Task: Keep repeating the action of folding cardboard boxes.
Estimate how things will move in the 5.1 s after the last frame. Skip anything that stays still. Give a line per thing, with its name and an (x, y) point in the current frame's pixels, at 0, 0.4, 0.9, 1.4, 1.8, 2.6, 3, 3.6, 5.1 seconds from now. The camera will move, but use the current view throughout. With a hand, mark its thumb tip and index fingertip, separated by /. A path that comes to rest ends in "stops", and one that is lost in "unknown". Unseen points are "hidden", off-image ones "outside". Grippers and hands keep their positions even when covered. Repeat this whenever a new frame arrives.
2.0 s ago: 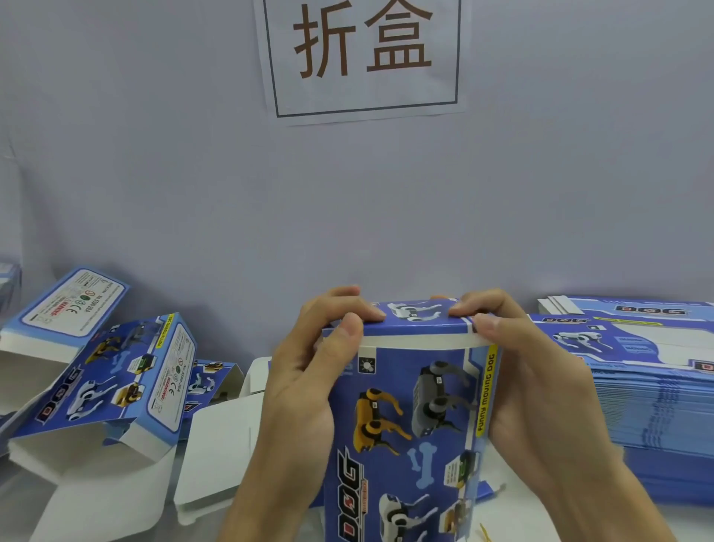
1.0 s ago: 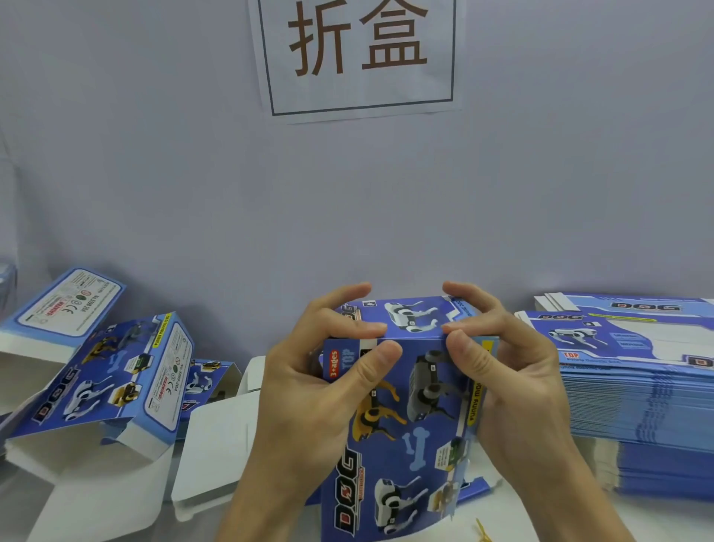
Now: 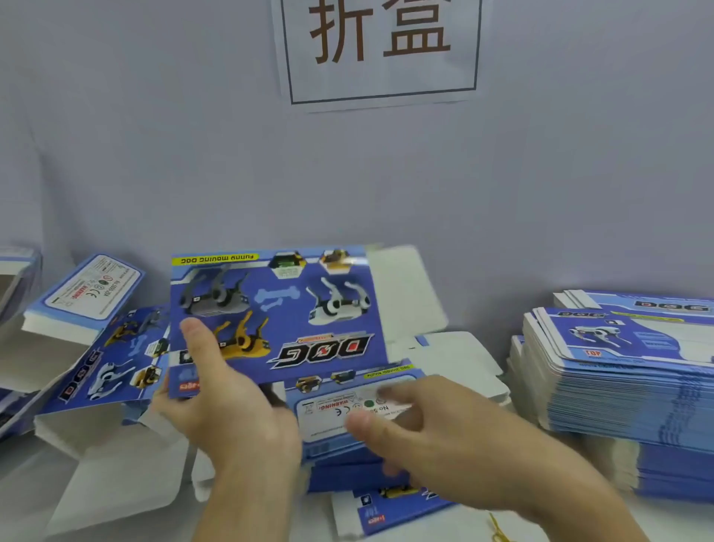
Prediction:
blue robot dog cardboard box: (284, 316) (451, 330) (428, 411) (422, 434) (421, 445) (406, 444) (416, 441) (407, 442) (22, 144)
left hand: (189, 316)/(187, 341) (336, 314)/(313, 299) (377, 320)/(368, 268) (349, 318)/(354, 358) (347, 332)/(359, 296) (323, 346)/(353, 350) (390, 369)/(392, 339) (384, 375)/(396, 360) (368, 331)/(318, 295)
right hand: (337, 397)/(344, 425) (512, 284)/(499, 280) (453, 333)/(465, 263) (451, 313)/(432, 342) (460, 338)/(430, 302) (477, 320)/(431, 342) (458, 359)/(438, 332) (429, 371)/(417, 336) (548, 329)/(512, 311)

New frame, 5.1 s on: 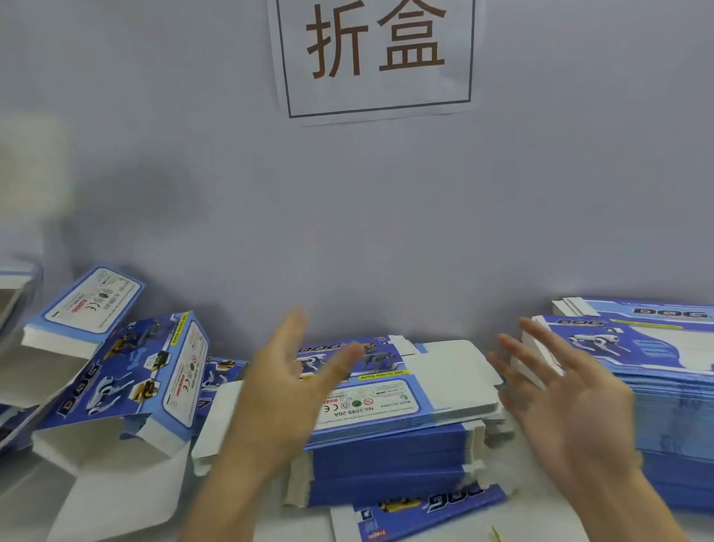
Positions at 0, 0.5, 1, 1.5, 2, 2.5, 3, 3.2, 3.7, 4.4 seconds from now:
blue robot dog cardboard box: (25, 168) (26, 209) (28, 249) stops
blue robot dog cardboard box: (357, 386) (349, 390) (398, 217) (453, 320) (401, 308) (396, 298) (379, 294) (383, 301) (468, 313) (379, 382)
left hand: (366, 344)/(316, 307) (375, 433)/(357, 392) (359, 305)/(372, 302) (388, 413)/(411, 308) (424, 399)/(397, 297) (378, 363)/(329, 271) (348, 339)/(330, 326) (373, 332)/(334, 311) (421, 387)/(408, 312) (342, 307)/(356, 304)
right hand: (547, 338)/(511, 321) (470, 365)/(449, 359) (415, 351)/(411, 306) (467, 376)/(444, 329) (449, 474)/(401, 330) (460, 440)/(427, 360) (450, 401)/(455, 277) (444, 403)/(437, 320) (501, 305)/(461, 311) (410, 382)/(413, 328)

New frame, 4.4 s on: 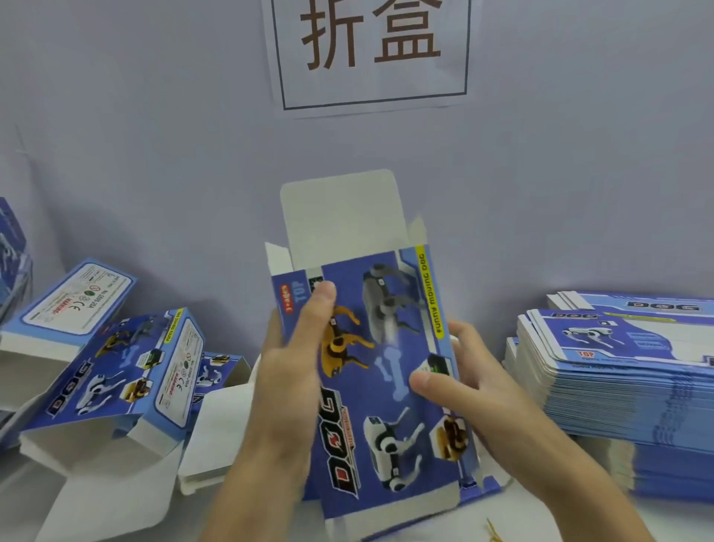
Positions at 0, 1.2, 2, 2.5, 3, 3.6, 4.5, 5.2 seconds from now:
blue robot dog cardboard box: (374, 374) (400, 430) (405, 423) (439, 409) (387, 453) (377, 464) (416, 405) (420, 425)
left hand: (336, 298)/(350, 296) (332, 313)/(362, 310) (309, 259)/(344, 263) (314, 272)/(342, 280) (352, 373)/(363, 361) (350, 371)/(368, 364) (387, 305)/(369, 256) (354, 313)/(330, 254)
right hand: (405, 374)/(409, 320) (456, 318)/(438, 320) (420, 290)/(445, 239) unknown

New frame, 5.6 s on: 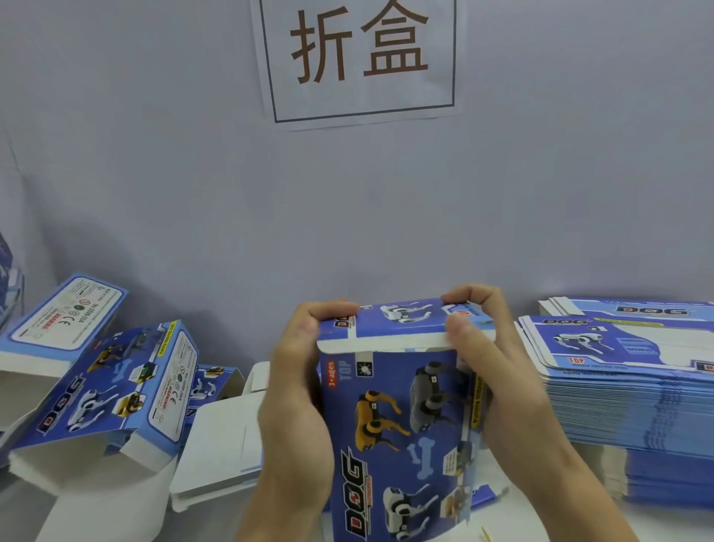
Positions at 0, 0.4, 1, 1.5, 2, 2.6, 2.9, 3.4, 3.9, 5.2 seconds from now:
blue robot dog cardboard box: (402, 425) (409, 425) (405, 429) (405, 424) (414, 427) (412, 424) (410, 425) (371, 342) (461, 286) (408, 454)
left hand: (322, 328)/(362, 312) (349, 328)/(363, 310) (355, 344)/(370, 322) (356, 338)/(365, 308) (379, 358)/(386, 328) (373, 342)/(382, 328) (375, 354)/(383, 341) (326, 304)/(297, 276) (417, 356)/(411, 359) (332, 346)/(355, 360)
right hand: (455, 318)/(439, 309) (456, 319)/(437, 305) (459, 349)/(439, 332) (458, 343)/(436, 325) (476, 344)/(448, 337) (486, 338)/(461, 335) (479, 333)/(451, 335) (441, 295)/(453, 257) (463, 301)/(500, 271) (433, 341)/(417, 348)

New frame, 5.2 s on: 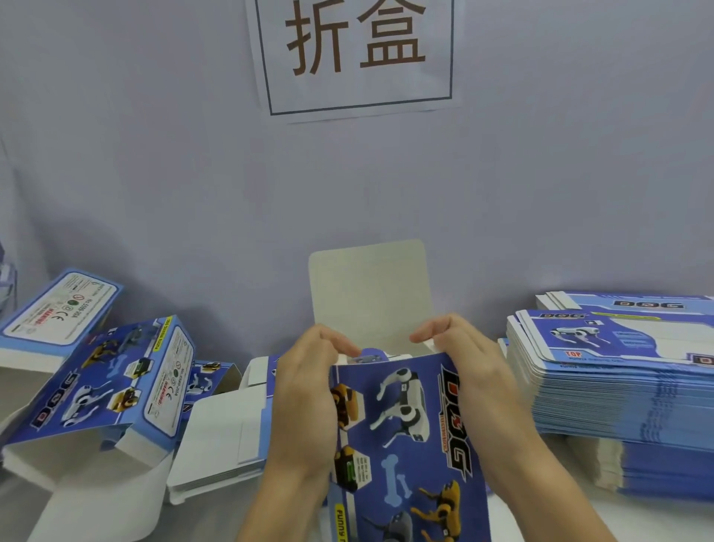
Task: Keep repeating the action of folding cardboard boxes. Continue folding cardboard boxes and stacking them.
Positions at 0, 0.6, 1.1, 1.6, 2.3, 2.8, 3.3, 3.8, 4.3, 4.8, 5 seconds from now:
blue robot dog cardboard box: (404, 447) (395, 446) (389, 437) (415, 466) (435, 483) (462, 450) (402, 374) (204, 176) hidden hidden hidden
blue robot dog cardboard box: (236, 422) (236, 422) (236, 422) (236, 422) (236, 422) (236, 422) (236, 422) (236, 422) (236, 422) (331, 389) (326, 361)
left hand: (327, 340)/(351, 354) (325, 351)/(336, 369) (316, 293)/(322, 273) (352, 385)/(367, 399) (371, 376)/(379, 362) (408, 397)/(398, 349) (376, 353)/(361, 312) (240, 336)/(218, 306) (380, 437)/(356, 372) (357, 420)/(355, 391) (340, 364)/(352, 362)
right hand: (429, 334)/(413, 342) (436, 349)/(422, 350) (408, 325)/(396, 290) (439, 316)/(395, 349) (417, 380)/(410, 365) (497, 331)/(491, 328) (428, 330)/(412, 325) (578, 356)/(526, 334) (466, 381)/(443, 367) (481, 362)/(470, 345) (480, 362)/(477, 342)

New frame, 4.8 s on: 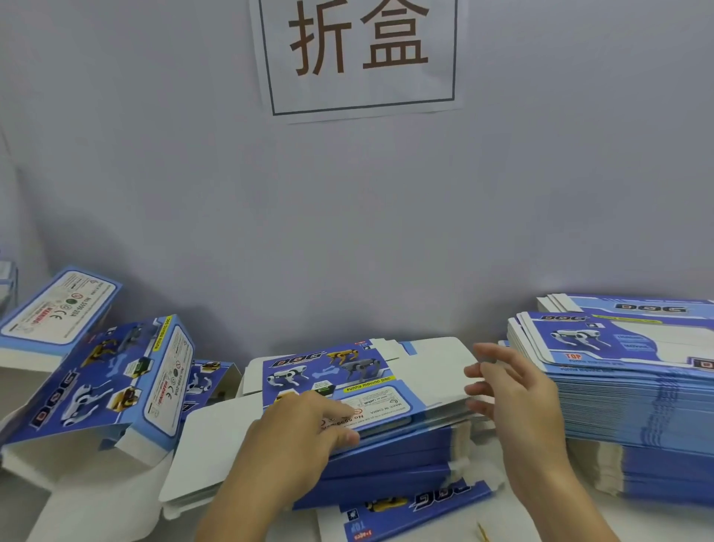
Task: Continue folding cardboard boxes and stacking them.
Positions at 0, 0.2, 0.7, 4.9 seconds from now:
blue robot dog cardboard box: (332, 391) (328, 363) (366, 296) (480, 322)
left hand: (357, 421)/(355, 392) (340, 365)/(352, 363) (269, 290)/(312, 305) (402, 407)/(416, 283)
right hand: (482, 365)/(471, 347) (481, 364)/(478, 344) (465, 321)/(447, 304) (487, 392)/(448, 341)

